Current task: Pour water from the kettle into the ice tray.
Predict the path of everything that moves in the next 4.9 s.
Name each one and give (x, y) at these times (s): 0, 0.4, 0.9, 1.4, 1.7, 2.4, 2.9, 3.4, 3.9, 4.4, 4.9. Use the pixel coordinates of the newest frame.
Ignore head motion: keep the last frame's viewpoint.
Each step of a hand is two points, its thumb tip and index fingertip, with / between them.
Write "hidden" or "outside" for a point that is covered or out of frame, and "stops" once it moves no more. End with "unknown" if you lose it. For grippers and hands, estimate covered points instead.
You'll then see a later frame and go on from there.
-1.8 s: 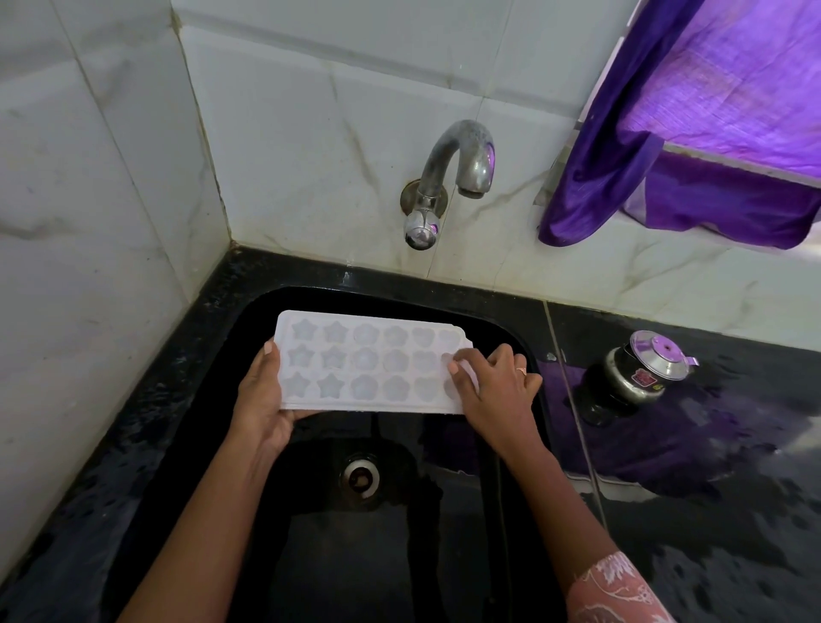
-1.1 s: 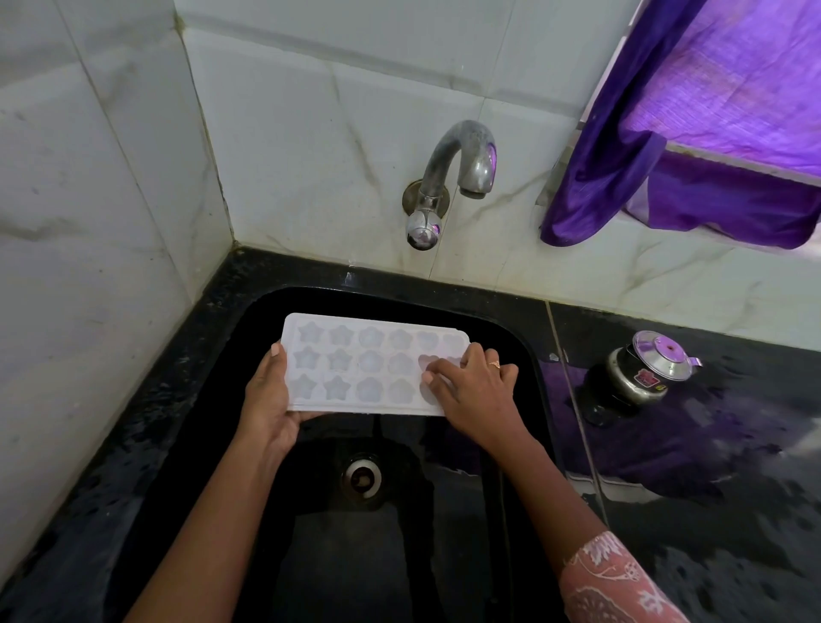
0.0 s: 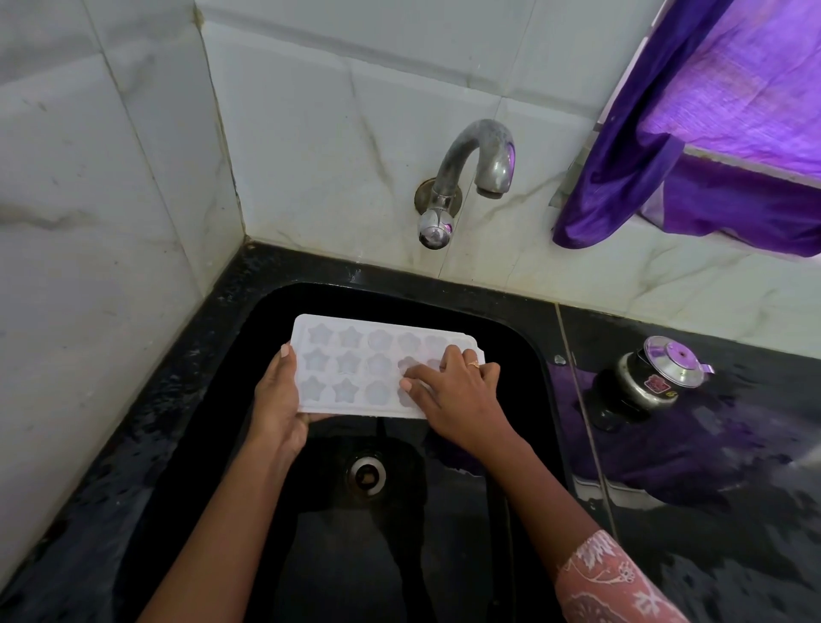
right hand: (406, 374)/(405, 365) (399, 370)/(402, 358) (382, 369)/(381, 349) (381, 368)/(386, 359) (374, 368)/(378, 357) (355, 369)/(355, 353) (349, 365)/(350, 348) (323, 356)/(321, 342) (323, 348)/(323, 337) (373, 365)/(361, 340) (461, 400)/(451, 378)

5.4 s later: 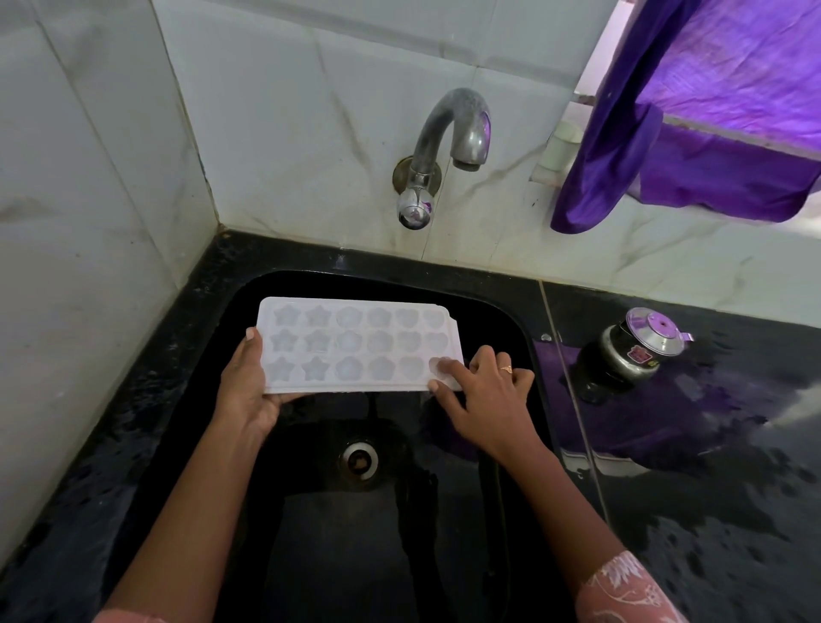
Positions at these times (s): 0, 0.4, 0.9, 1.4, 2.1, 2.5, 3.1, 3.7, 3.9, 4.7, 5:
white ice tray: (359, 346) (358, 346) (361, 346) (362, 345) (366, 344) (368, 346) (371, 345) (376, 350) (378, 349) (383, 345) (383, 345)
left hand: (252, 325)/(278, 321) (249, 326)/(276, 323) (255, 326)/(279, 324) (255, 325)/(277, 322) (259, 324)/(283, 321) (262, 326)/(286, 324) (265, 327)/(287, 325) (269, 334)/(289, 332) (271, 333)/(290, 331) (275, 329)/(294, 327) (276, 329)/(297, 324)
right hand: (436, 380)/(439, 360) (431, 378)/(437, 369) (397, 390)/(400, 359) (400, 386)/(408, 357) (379, 396)/(382, 356) (382, 396)/(387, 363) (380, 387)/(383, 362) (357, 395)/(353, 367) (360, 394)/(358, 370) (338, 403)/(342, 357) (331, 405)/(330, 363)

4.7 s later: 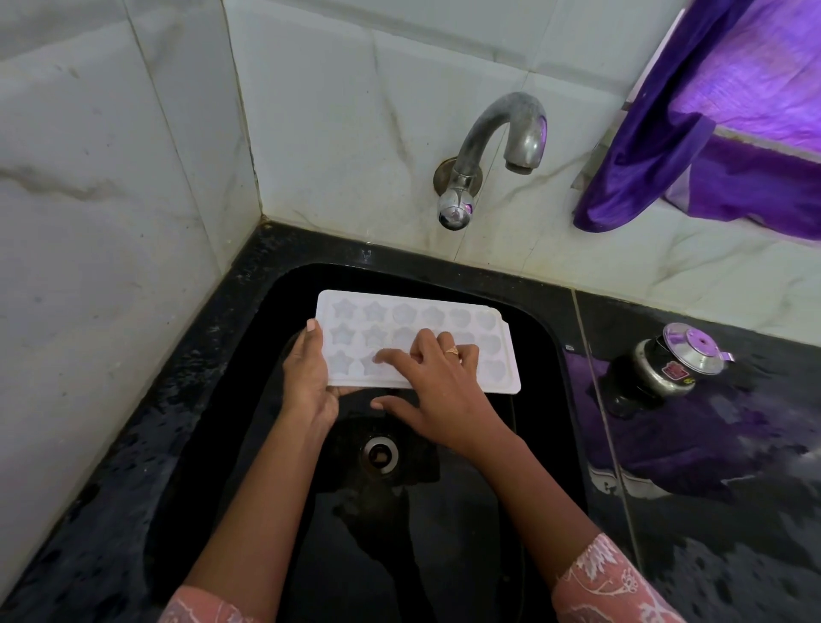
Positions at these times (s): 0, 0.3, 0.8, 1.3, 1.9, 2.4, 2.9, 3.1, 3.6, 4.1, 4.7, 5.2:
white ice tray: (416, 342) (417, 341) (416, 340) (412, 343) (417, 346) (415, 346) (408, 346) (410, 356) (410, 365) (418, 364) (416, 379) (484, 412)
left hand: (314, 318)/(331, 317) (315, 318)/(335, 315) (312, 317)/(332, 314) (311, 321)/(333, 319) (316, 324)/(339, 323) (312, 321)/(337, 322) (308, 320)/(328, 318) (315, 330)/(343, 332) (321, 347)/(330, 340) (331, 360)/(334, 353) (333, 382)/(330, 373) (395, 392)/(386, 359)
right hand: (372, 394)/(378, 350) (365, 396)/(365, 355) (358, 390)/(373, 362) (351, 377)/(350, 349) (340, 384)/(334, 358) (337, 385)/(331, 355) (495, 353)/(494, 350) (496, 368)/(484, 362) (491, 385)/(488, 370) (504, 390)/(505, 381) (508, 400)/(505, 395) (572, 433)/(574, 409)

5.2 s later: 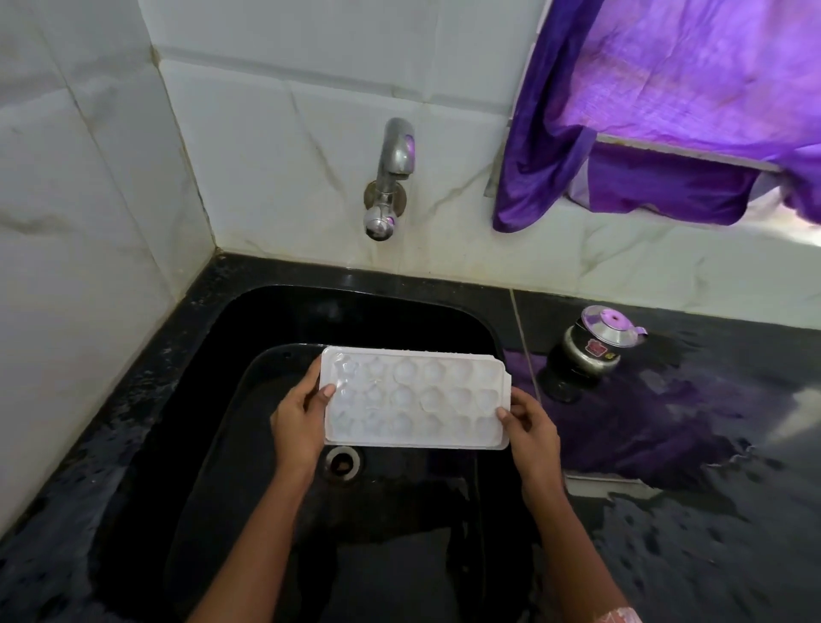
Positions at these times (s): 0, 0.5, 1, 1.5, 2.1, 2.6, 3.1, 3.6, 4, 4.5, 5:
white ice tray: (414, 398) (542, 431) (595, 438) stops
small steel kettle: (599, 342) (599, 342) (599, 342) (599, 342) (598, 339) (620, 334) (705, 384) (742, 418) (740, 424) stops
left hand: (329, 387)/(321, 359) (462, 413)/(451, 390) (517, 418)/(502, 397) (522, 394)/(498, 377) (600, 351)/(566, 319) (614, 343)/(592, 312) (690, 381)/(658, 339) (601, 439)/(520, 372) (621, 488)/(516, 385) (599, 487)/(516, 387) (605, 485)/(511, 385)
right hand: (498, 410)/(500, 389) (629, 437)/(619, 417) (682, 442)/(664, 430) (691, 416)/(687, 402) (633, 340)/(626, 327) (655, 330)/(657, 325) (759, 367)/(754, 371) (791, 393)/(805, 403) (780, 395)/(797, 404) stops

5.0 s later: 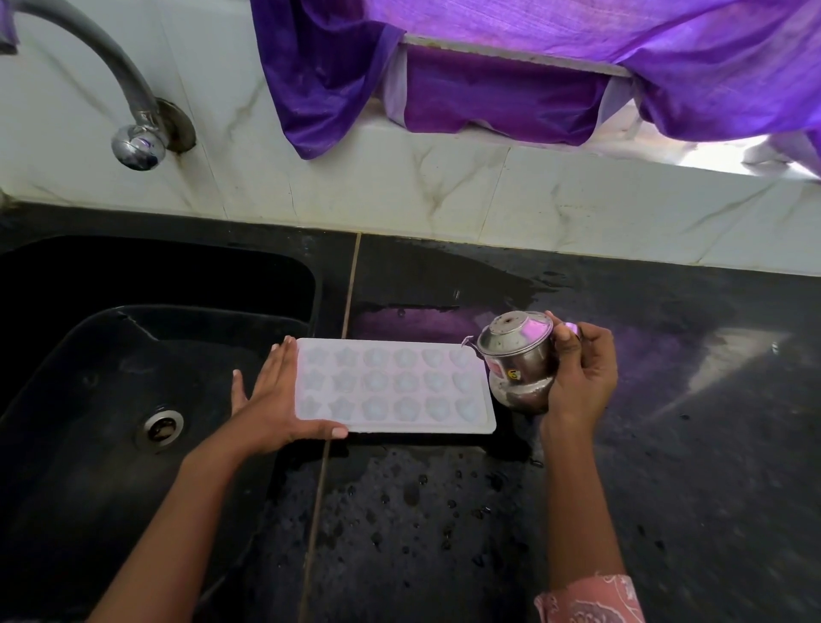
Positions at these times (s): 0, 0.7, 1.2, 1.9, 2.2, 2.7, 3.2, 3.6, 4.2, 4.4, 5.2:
small steel kettle: (520, 360) (495, 354) (492, 354) (491, 352) (473, 350) (463, 350) (464, 351) (450, 347) (433, 345) (436, 342) (417, 337)
right hand: (561, 322)/(564, 331) (532, 313)/(538, 319) (525, 313)/(532, 317) (529, 310)/(535, 316) (507, 310)/(514, 312) (493, 307)/(498, 310) (495, 309)/(500, 311) (487, 304)/(491, 308) (456, 300)/(465, 305) (458, 296)/(468, 300) (450, 290)/(454, 294)

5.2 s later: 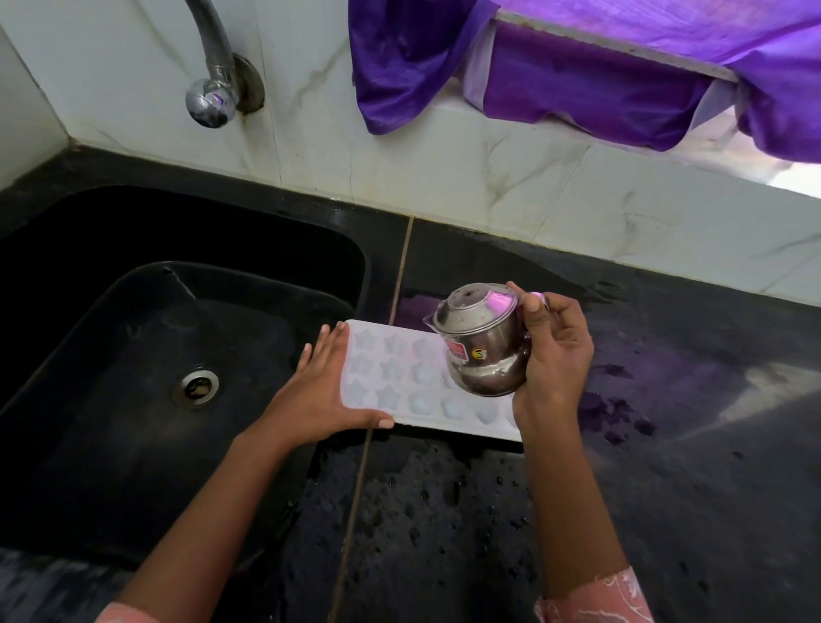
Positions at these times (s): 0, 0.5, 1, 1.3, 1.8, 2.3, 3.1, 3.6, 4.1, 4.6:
small steel kettle: (482, 338) (470, 337) (467, 334) (460, 332) (431, 331) (428, 326) (508, 341) (585, 384) (593, 404) (596, 402)
right hand: (527, 295)/(530, 298) (501, 292)/(510, 294) (497, 287)/(506, 288) (496, 286)/(504, 287) (459, 281)/(467, 284) (452, 277)/(462, 277) (558, 296)/(560, 301) (639, 342)/(642, 348) (632, 357)/(647, 364) (636, 356)/(653, 362)

